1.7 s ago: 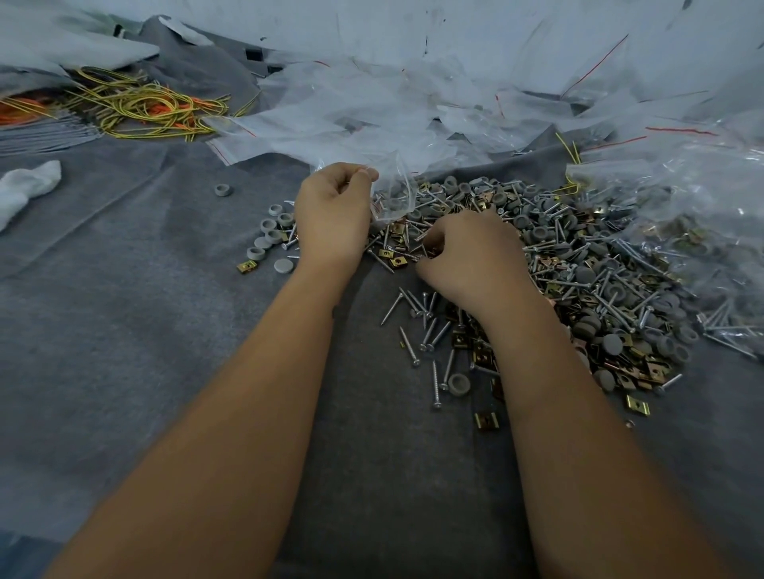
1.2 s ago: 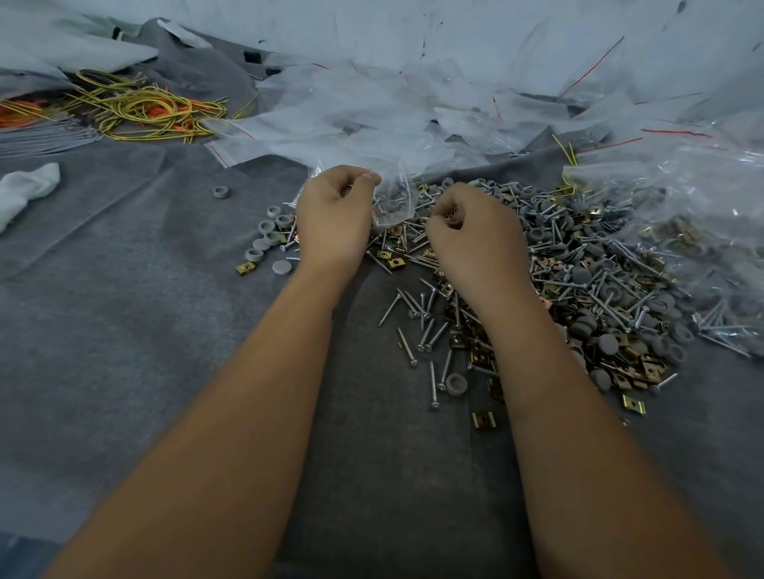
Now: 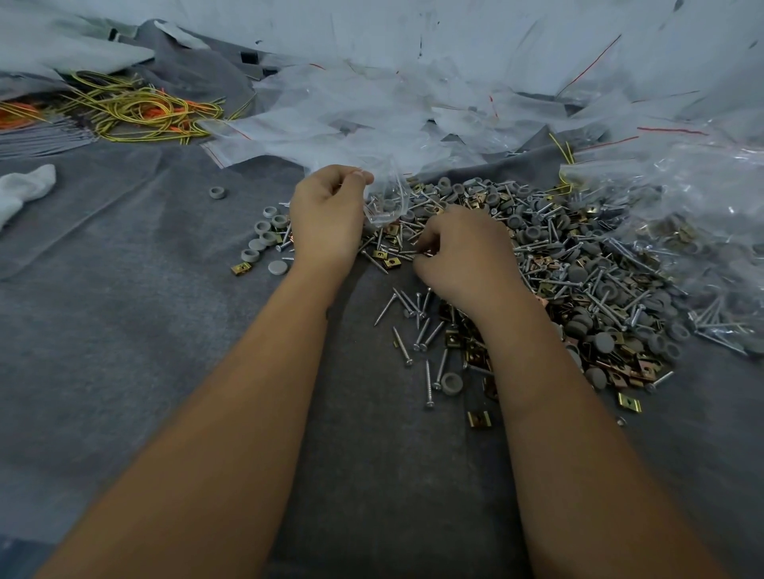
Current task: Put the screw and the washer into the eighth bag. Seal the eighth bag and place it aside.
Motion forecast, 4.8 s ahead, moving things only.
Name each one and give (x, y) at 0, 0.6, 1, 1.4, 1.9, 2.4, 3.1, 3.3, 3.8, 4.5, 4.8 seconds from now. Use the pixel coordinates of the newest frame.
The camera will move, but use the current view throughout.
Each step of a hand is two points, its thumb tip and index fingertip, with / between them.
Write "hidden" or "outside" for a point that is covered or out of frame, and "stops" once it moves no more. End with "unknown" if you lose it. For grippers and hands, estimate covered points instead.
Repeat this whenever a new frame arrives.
clear zip bag of hardware (eighth bag): (380, 199) (378, 199) (379, 200) (397, 207) (411, 224) (447, 196) (418, 208) (420, 206) (418, 212) (415, 212) (418, 218)
left hand: (354, 178)/(374, 179) (355, 177)/(374, 178) (355, 176)/(375, 178) (383, 182)/(400, 184) (401, 193)/(403, 218) (391, 158)/(420, 174) (385, 140)/(391, 136) (384, 142)/(391, 139) (378, 152)/(384, 161) (395, 156)/(397, 168) (410, 166)/(408, 170)
right hand: (417, 252)/(415, 246) (412, 243)/(414, 239) (416, 228)/(410, 230) (416, 207)/(415, 159) (413, 190)/(403, 185) (484, 170)/(483, 168) (469, 164)/(469, 159) (473, 158)/(478, 153) (467, 165)/(469, 162) (450, 172)/(457, 163) (443, 173)/(449, 164)

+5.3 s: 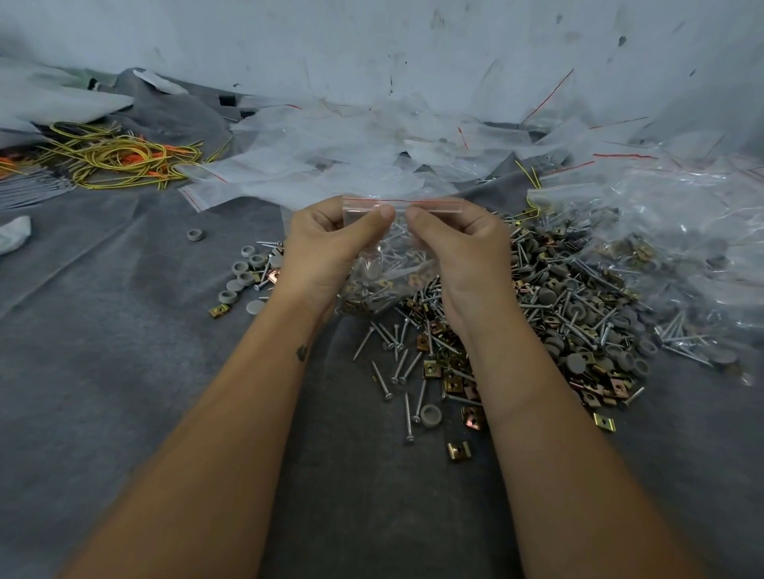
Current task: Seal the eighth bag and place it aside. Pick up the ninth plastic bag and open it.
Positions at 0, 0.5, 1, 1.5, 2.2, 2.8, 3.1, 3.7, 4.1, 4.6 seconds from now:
clear zip bag of hardware (eighth bag): (392, 257) (389, 260) (369, 242) (506, 222) (666, 218) hidden hidden hidden hidden hidden
clear zip bag with red strip (ninth bag): hidden hidden hidden hidden hidden (340, 191) (333, 191) (407, 242) (373, 235) (385, 234)
left hand: (390, 216)/(391, 215) (389, 216)/(392, 211) (314, 172)/(358, 166) (485, 238)/(476, 225) (547, 237)/(573, 205) (277, 214)/(289, 188) (286, 207)/(280, 181) (378, 251)/(381, 250) (377, 222)/(370, 221) (393, 238)/(398, 207)
right hand: (403, 216)/(409, 205) (400, 214)/(400, 207) (367, 243)/(373, 235) (540, 187)/(531, 213) (621, 247)/(618, 233) (350, 221)/(333, 173) (355, 180)/(348, 190) (466, 202)/(465, 197) (380, 239)/(369, 225) (394, 227)/(383, 232)

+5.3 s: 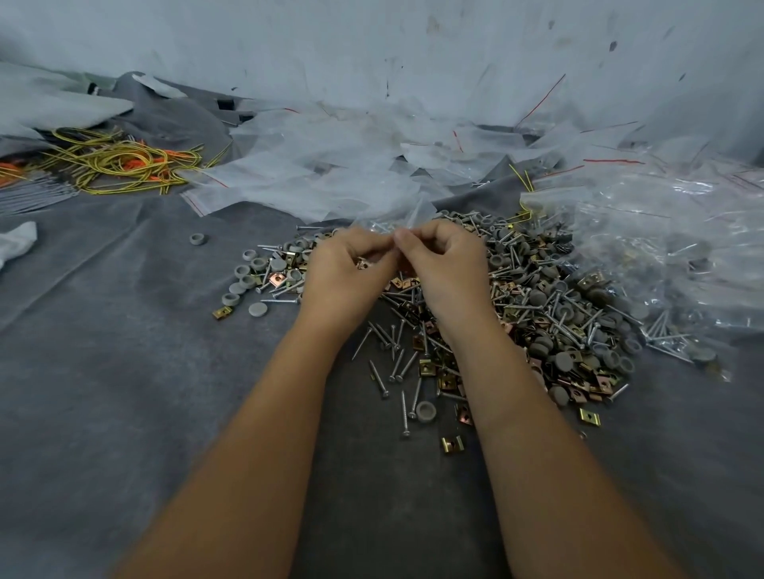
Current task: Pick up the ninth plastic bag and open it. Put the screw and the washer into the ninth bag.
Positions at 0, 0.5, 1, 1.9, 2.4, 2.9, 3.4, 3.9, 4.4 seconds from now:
clear zip bag with red strip (ninth bag): (392, 233) (386, 240) (388, 232) (326, 232) (329, 236) (348, 244) (318, 226) (270, 205) (346, 244)
left hand: (401, 245)/(414, 234) (395, 243)/(390, 236) (364, 221)/(368, 217) (296, 230)/(302, 215) (309, 236)/(319, 224) (326, 242)/(329, 225) (297, 227)/(308, 222) (259, 222)/(267, 210) (327, 238)/(332, 232)
right hand: (396, 233)/(395, 246) (398, 236)/(400, 230) (415, 215)/(410, 201) (362, 287)/(344, 278) (352, 293)/(349, 288) (406, 248)/(404, 242) (379, 279)/(375, 278) (310, 293)/(311, 274) (366, 254)/(372, 241)

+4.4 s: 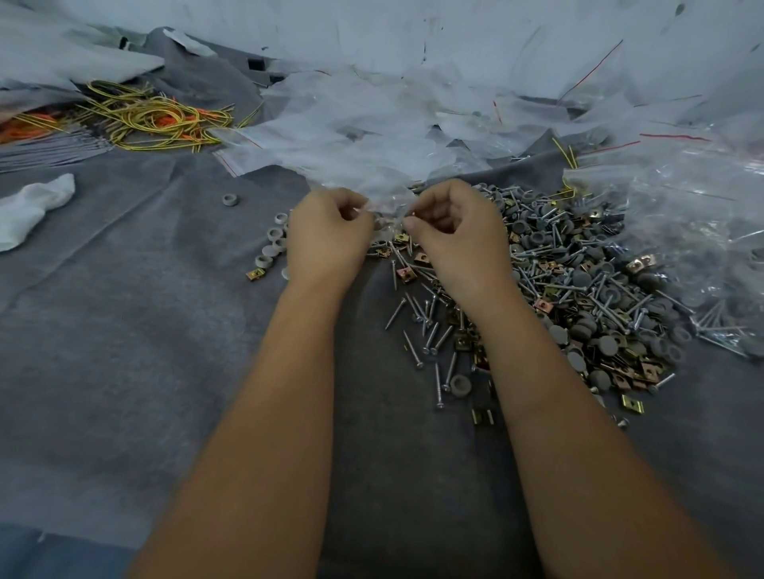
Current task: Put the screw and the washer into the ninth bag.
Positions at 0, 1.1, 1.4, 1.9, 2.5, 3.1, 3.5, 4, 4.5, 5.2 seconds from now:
clear zip bag with red strip (ninth bag): (382, 211) (337, 174) (352, 189) (383, 205) (362, 188) (366, 191) (343, 179) (347, 178) (365, 187) (356, 180)
left hand: (363, 204)/(368, 198) (316, 178)/(320, 219) (332, 185)/(340, 204) (377, 204)/(384, 205) (338, 185)/(347, 191) (343, 185)/(353, 193) (322, 175)/(333, 183) (326, 178)/(337, 188) (342, 186)/(351, 190) (334, 183)/(344, 188)
right hand: (404, 222)/(413, 208) (355, 267)/(349, 248) (373, 262)/(370, 256) (402, 221)/(398, 212) (378, 256)/(378, 230) (386, 266)/(373, 257) (419, 243)/(411, 225) (400, 229)/(385, 218) (418, 216)/(400, 207) (440, 204)/(422, 197)

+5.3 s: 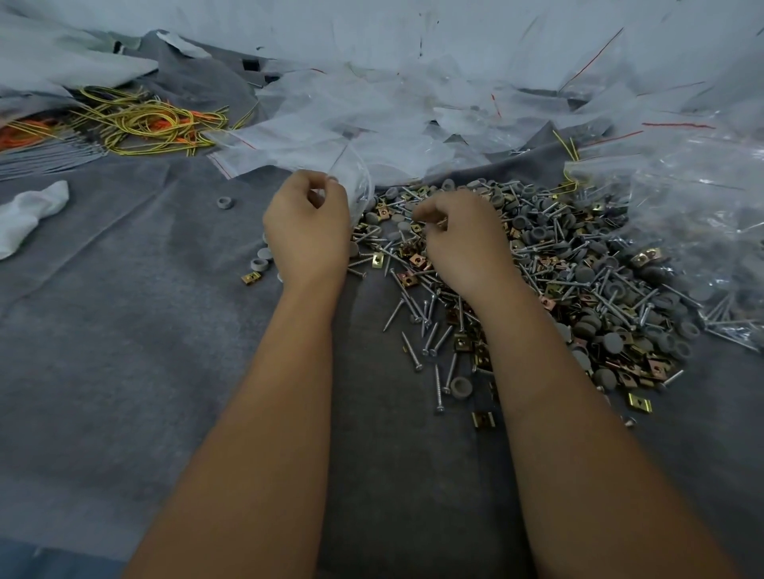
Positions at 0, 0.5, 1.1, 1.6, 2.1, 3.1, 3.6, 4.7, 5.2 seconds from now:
clear zip bag with red strip (ninth bag): (352, 179) (356, 184) (371, 203) (335, 177) (277, 137) (341, 199) (352, 200) (341, 195) (355, 197)
left hand: (328, 180)/(339, 187) (331, 182)/(342, 189) (371, 196)/(375, 206) (317, 170)/(331, 179) (270, 131)/(282, 142) (342, 198)/(349, 208) (355, 198)/(360, 209) (329, 190)/(338, 200) (356, 194)/(365, 206)
right hand: (431, 220)/(409, 211) (376, 257)/(366, 250) (390, 215)/(388, 199) (387, 214)/(380, 211) (287, 286)/(278, 274) (385, 256)/(363, 268) (380, 219)/(374, 205) (395, 230)/(376, 205) (378, 219)/(368, 187)

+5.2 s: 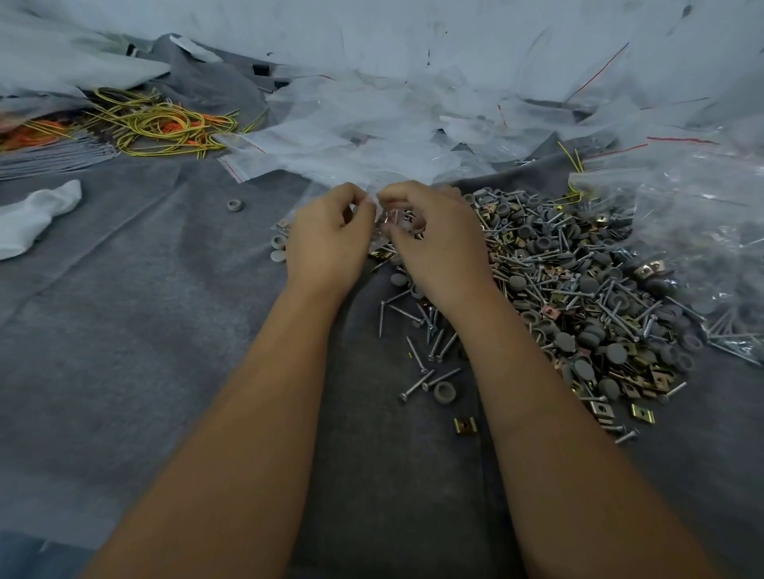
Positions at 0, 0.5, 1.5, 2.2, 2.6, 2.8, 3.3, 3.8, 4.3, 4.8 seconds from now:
clear zip bag with red strip (ninth bag): (364, 203) (357, 201) (345, 193) (357, 205) (366, 203) (343, 188) (357, 205) (372, 209) (373, 212) (380, 210)
round grey washer cap: hidden hidden hidden hidden hidden hidden (410, 249) (404, 216) hidden hidden
left hand: (365, 200)/(374, 212) (341, 192)/(354, 207) (330, 188)/(341, 207) (358, 197)/(363, 214) (371, 199)/(377, 212) (324, 173)/(336, 189) (348, 196)/(355, 213) (365, 201)/(375, 213) (380, 206)/(383, 214) (388, 207)/(390, 183)
right hand: (387, 226)/(377, 194) (389, 256)/(374, 240) (406, 229)/(399, 236) (415, 221)/(414, 232) (388, 217)/(383, 202) (421, 197)/(410, 180) (407, 245)/(400, 245) (403, 213)/(405, 210) (399, 224)/(389, 219) (400, 225)/(394, 182)

